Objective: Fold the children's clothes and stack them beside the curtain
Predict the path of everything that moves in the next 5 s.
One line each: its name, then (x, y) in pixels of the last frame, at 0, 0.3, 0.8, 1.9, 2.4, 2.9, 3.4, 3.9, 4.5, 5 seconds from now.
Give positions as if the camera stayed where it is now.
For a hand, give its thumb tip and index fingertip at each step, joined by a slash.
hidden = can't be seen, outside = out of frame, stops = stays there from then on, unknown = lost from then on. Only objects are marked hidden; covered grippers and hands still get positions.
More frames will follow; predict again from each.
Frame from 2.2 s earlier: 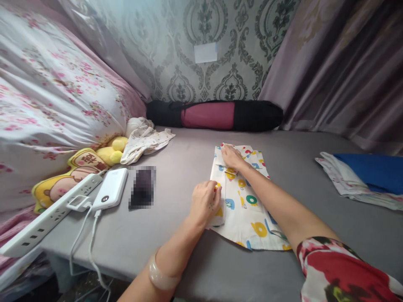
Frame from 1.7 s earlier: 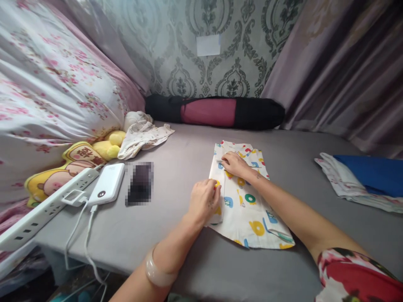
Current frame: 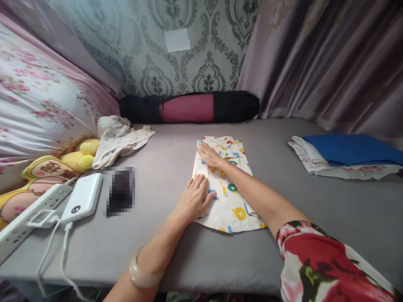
white child's shirt with colorful letters: (225, 180) (227, 180) (227, 180) (226, 180) (226, 181) (226, 181) (226, 172) (225, 169) stops
left hand: (214, 194)/(210, 182) (213, 192)/(210, 181) (216, 195)/(212, 182) (193, 184)/(189, 183) (204, 197)/(200, 189) (201, 211)/(202, 201) (201, 189)/(201, 190) (200, 182)/(195, 188) (195, 183)/(190, 179) (226, 195)/(224, 179)
right hand: (199, 150)/(200, 145) (223, 150)/(222, 145) (225, 165)/(225, 155) (258, 181)/(261, 189) (266, 222)/(252, 211) (265, 217)/(264, 220) (261, 192)/(263, 197) (255, 181)/(257, 186) (255, 182)/(255, 184) (228, 201)/(221, 182)

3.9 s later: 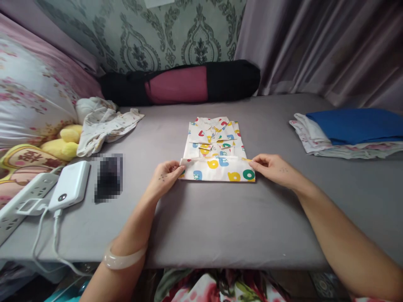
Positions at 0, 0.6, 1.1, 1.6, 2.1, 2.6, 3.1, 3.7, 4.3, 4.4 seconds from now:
left hand: (188, 166)/(184, 173) (184, 168)/(180, 163) (216, 178)/(216, 162) (191, 160)/(185, 159) (187, 166)/(190, 158) (179, 165)/(188, 156) (206, 177)/(210, 165) (207, 177)/(208, 162) (211, 181)/(213, 179) (212, 184)/(213, 185)
right hand: (248, 163)/(250, 168) (248, 164)/(249, 167) (217, 185)/(211, 166) (217, 187)/(211, 169) (217, 188)/(212, 169) (217, 187)/(212, 169) (218, 188)/(211, 170) (231, 174)/(225, 160) (221, 190)/(212, 172) (218, 198)/(209, 177)

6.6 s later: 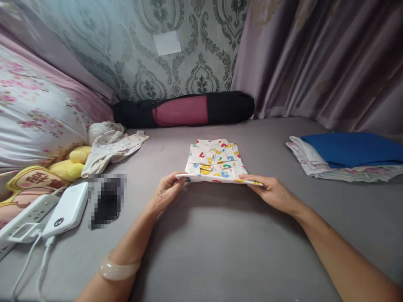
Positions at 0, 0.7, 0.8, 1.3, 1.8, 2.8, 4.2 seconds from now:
white child's shirt with colorful letters: (216, 164) (220, 193) (220, 188) (217, 184) stops
left hand: (188, 178)/(191, 178) (185, 189)/(187, 189) (187, 181)/(190, 179) (188, 170)/(190, 175) (189, 168)/(191, 171) (215, 185)/(212, 172) (212, 177)/(209, 166)
right hand: (248, 185)/(238, 179) (257, 199)/(246, 198) (250, 187)/(243, 187) (241, 171)/(245, 178) (242, 170)/(245, 176) (216, 183)/(214, 170) (217, 178)/(217, 166)

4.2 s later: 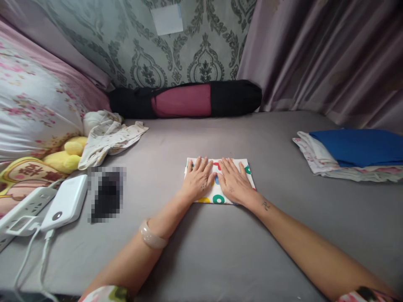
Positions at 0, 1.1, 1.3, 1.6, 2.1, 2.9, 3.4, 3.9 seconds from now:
left hand: (215, 173)/(212, 161) (207, 169)/(200, 157) (205, 169)/(196, 159) (205, 168)/(197, 158) (220, 183)/(215, 169) (180, 163)/(182, 154) (174, 164)/(176, 154) (173, 164)/(175, 154)
right hand: (220, 174)/(220, 161) (228, 170)/(233, 159) (234, 169)/(238, 159) (233, 169)/(238, 158) (224, 178)/(226, 163) (209, 182)/(212, 166) (200, 183)/(204, 167) (203, 175)/(210, 162)

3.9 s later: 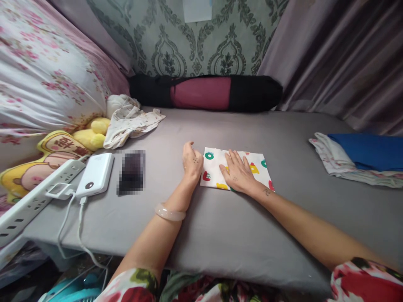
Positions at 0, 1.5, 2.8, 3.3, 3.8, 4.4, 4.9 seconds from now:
left hand: (193, 152)/(194, 142) (189, 152)/(190, 143) (226, 165)/(223, 155) (233, 172)/(231, 161) (226, 166)/(218, 154) (223, 164)/(217, 153) (215, 151)/(214, 151)
right hand: (221, 165)/(226, 154) (201, 165)/(203, 153) (229, 172)/(228, 158) (238, 168)/(237, 156) (245, 165)/(249, 155) (248, 166)/(252, 157) (251, 154)/(248, 156)

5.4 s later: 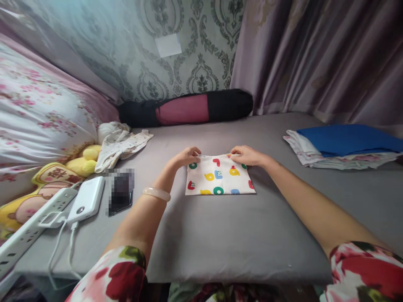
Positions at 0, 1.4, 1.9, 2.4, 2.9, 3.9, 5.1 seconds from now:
white child's shirt with colorful letters: (219, 174) (221, 155) (219, 161) stops
left hand: (199, 160)/(201, 157) (197, 162)/(208, 159) (195, 177)/(212, 174) (217, 156)/(216, 150) (217, 157)/(215, 150) (216, 155)/(213, 147) (210, 154)/(204, 148)
right hand: (231, 159)/(230, 158) (241, 159)/(232, 159) (245, 174)/(228, 172) (222, 157)/(219, 149) (220, 158)/(219, 150) (219, 156)/(218, 148) (227, 154)/(228, 146)

